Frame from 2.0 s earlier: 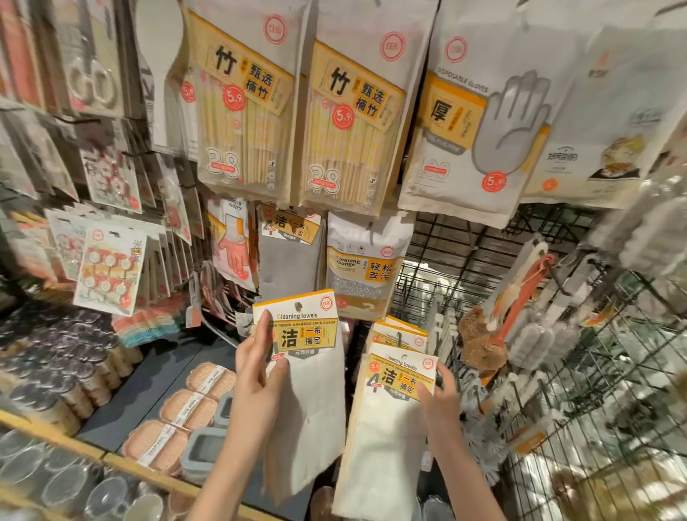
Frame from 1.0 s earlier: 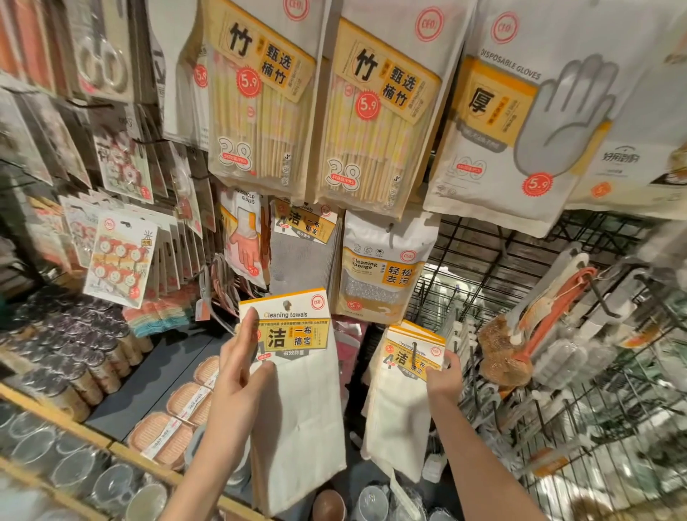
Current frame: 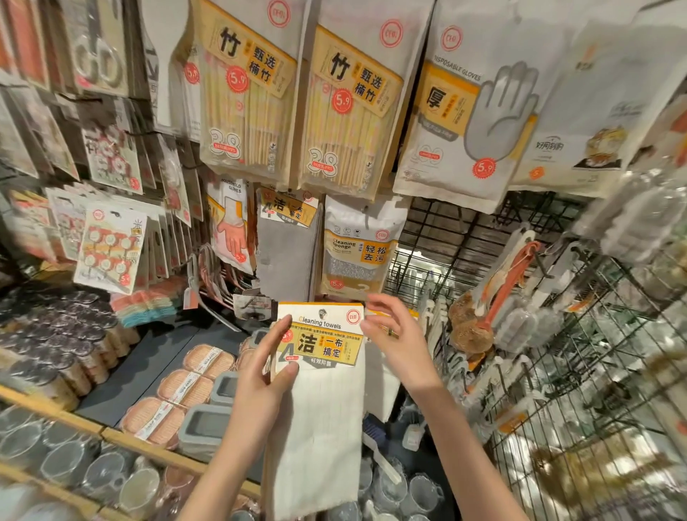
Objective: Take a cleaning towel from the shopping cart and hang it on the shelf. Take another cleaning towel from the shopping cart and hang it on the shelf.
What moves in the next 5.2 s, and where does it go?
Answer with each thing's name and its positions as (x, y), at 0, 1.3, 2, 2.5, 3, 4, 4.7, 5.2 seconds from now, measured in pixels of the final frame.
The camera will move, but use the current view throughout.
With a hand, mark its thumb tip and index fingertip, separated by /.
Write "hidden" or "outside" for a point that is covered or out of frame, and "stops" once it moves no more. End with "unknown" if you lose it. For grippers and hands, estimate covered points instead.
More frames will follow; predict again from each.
white cleaning towel pack with yellow label: (317, 406) (372, 394) (379, 375) (377, 368) (375, 366) (337, 515) hidden hidden
left hand: (297, 362)/(291, 317) (300, 358)/(306, 341) (298, 351)/(303, 333) (292, 350)/(300, 333) (289, 338)/(297, 320) outside unknown
right hand: (359, 322)/(363, 299) (403, 351)/(398, 335) (401, 343)/(394, 332) (403, 329)/(400, 324) (412, 323)/(415, 312) outside unknown

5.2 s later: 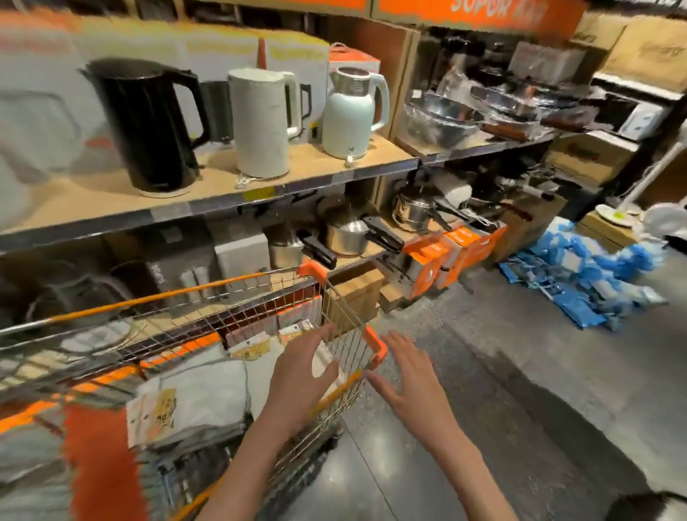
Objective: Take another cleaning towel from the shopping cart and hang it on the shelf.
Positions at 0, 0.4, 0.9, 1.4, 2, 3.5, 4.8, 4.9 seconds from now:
white cleaning towel pack with yellow label: (320, 360) (320, 360) (320, 360) (320, 360) (306, 366) (270, 370) (266, 380) (265, 380)
left hand: (336, 358)/(335, 321) (278, 343)/(264, 316) (264, 344)/(253, 321) (273, 352)/(265, 332) (266, 351)/(259, 333) (259, 374)/(248, 360) (265, 392)/(251, 374) (266, 392)/(250, 374)
right hand: (365, 370)/(378, 326) (314, 333)/(317, 302) (294, 336)/(302, 317) (301, 352)/(306, 346) (295, 359)/(308, 344) (279, 351)/(270, 337) (255, 355)/(268, 336) (255, 361)/(266, 337)

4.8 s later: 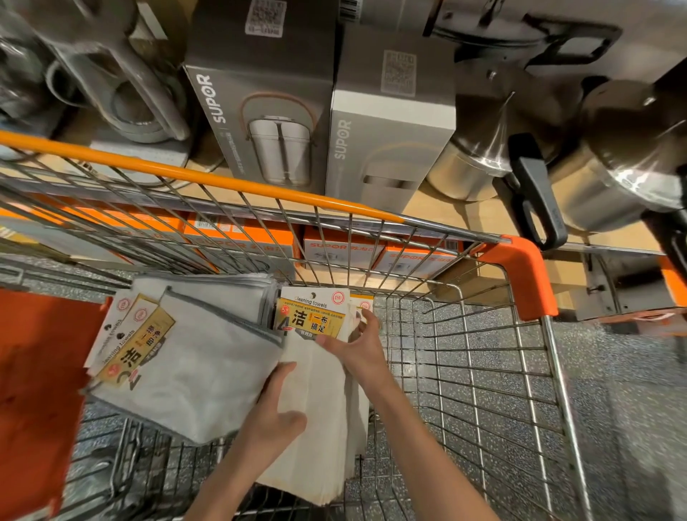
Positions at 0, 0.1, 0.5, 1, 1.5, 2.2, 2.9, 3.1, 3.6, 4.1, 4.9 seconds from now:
white cleaning towel pack with yellow label: (312, 392) (310, 392) (311, 395) (316, 397) (371, 447) hidden hidden hidden hidden hidden hidden
left hand: (299, 414)/(297, 362) (300, 415)/(296, 361) (301, 416)/(296, 361) (304, 412)/(302, 364) (340, 388)/(335, 311) unknown
right hand: (317, 339)/(357, 307) (312, 349)/(352, 311) (312, 360)/(345, 303) (333, 358)/(331, 305) (411, 356)/(436, 258) unknown

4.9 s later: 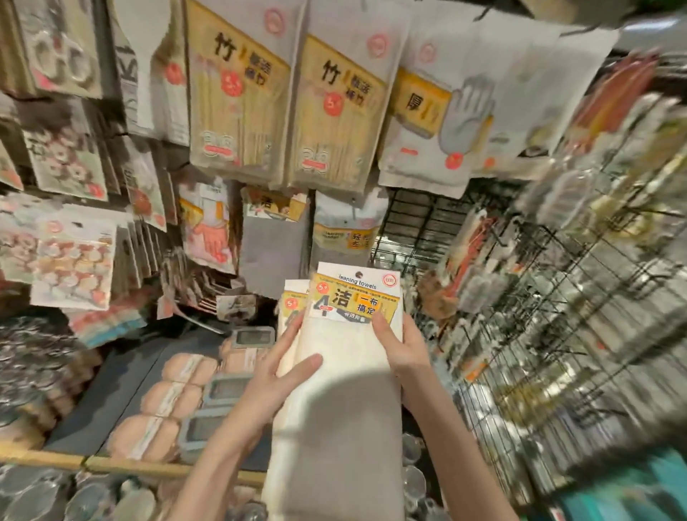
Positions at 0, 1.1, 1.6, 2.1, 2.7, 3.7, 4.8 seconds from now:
white cleaning towel pack with yellow label: (343, 392) (368, 380) (374, 377) (369, 363) (369, 347) hidden hidden
white cleaning towel pack with yellow label: hidden (331, 339) (314, 354) (309, 355) (323, 354) (351, 375) (369, 372)
left hand: (319, 355)/(304, 310) (351, 341)/(334, 304) (314, 328)/(305, 287) (309, 329)/(296, 290) (324, 329)/(309, 291) (338, 344)/(325, 301) (330, 329)/(305, 291)
right hand: (371, 316)/(369, 307) (402, 334)/(410, 309) (387, 337)/(387, 319) (386, 335)/(386, 317) (379, 323)/(380, 306) (356, 328)/(377, 288) (391, 328)/(396, 292)

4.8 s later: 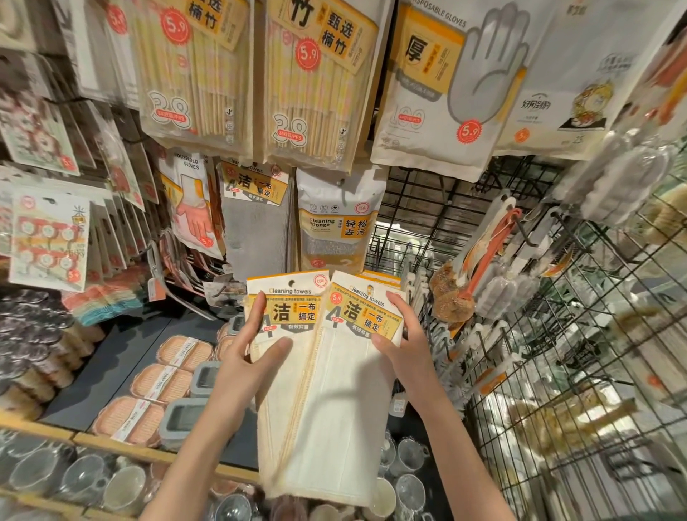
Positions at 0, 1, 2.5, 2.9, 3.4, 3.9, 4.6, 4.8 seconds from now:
white cleaning towel pack with yellow label: (341, 389) (360, 379) (359, 350) (356, 340) hidden hidden hidden hidden
white cleaning towel pack with yellow label: (282, 381) (272, 366) (291, 371) (290, 381) (293, 406) (297, 406) (360, 389) (361, 385)
left hand: (291, 337)/(263, 290) (253, 333)/(232, 285) (278, 340)/(264, 291) (277, 346)/(247, 289) (281, 363)/(256, 309) (287, 358)/(261, 312) (253, 329)/(238, 291) (248, 328)/(232, 289)
right hand: (373, 336)/(383, 295) (384, 337)/(386, 311) (375, 330)/(381, 304) (368, 312)/(375, 288) (314, 343)/(338, 301) (340, 347)/(345, 305) (387, 345)/(386, 320) (386, 343)/(386, 322)

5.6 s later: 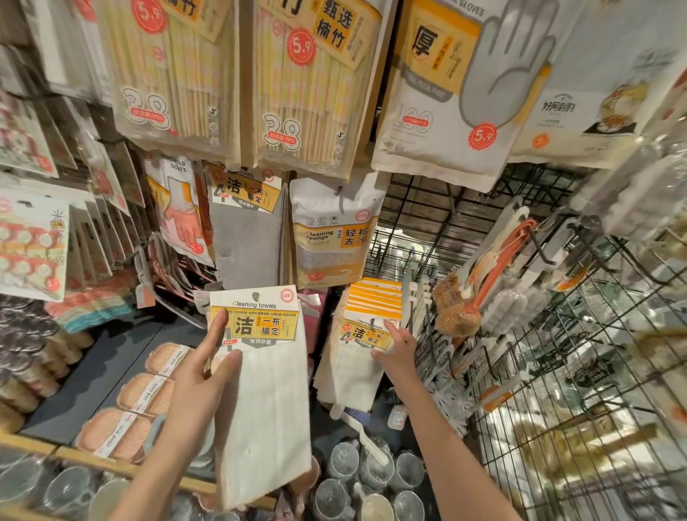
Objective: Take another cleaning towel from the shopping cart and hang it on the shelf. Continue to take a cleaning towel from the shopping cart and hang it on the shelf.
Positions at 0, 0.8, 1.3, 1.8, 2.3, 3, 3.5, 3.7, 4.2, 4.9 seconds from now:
white cleaning towel pack with yellow label: (355, 362) (365, 381) hidden hidden hidden hidden hidden hidden hidden hidden
white cleaning towel pack with yellow label: (262, 392) (301, 409) (343, 428) (356, 396) (361, 364) (363, 366) (364, 370) (364, 370) hidden hidden
left hand: (238, 350)/(223, 309) (281, 363)/(272, 321) (325, 388)/(326, 343) (342, 365)/(346, 328) (341, 357)/(347, 322) (352, 362)/(358, 340) (232, 470)/(209, 419) outside unknown
right hand: (372, 352)/(382, 326) (332, 342)/(331, 313) (375, 374)/(373, 349) (389, 355)/(389, 335) (384, 359)/(380, 331) (383, 360)/(386, 329) (247, 455)/(246, 399) outside unknown

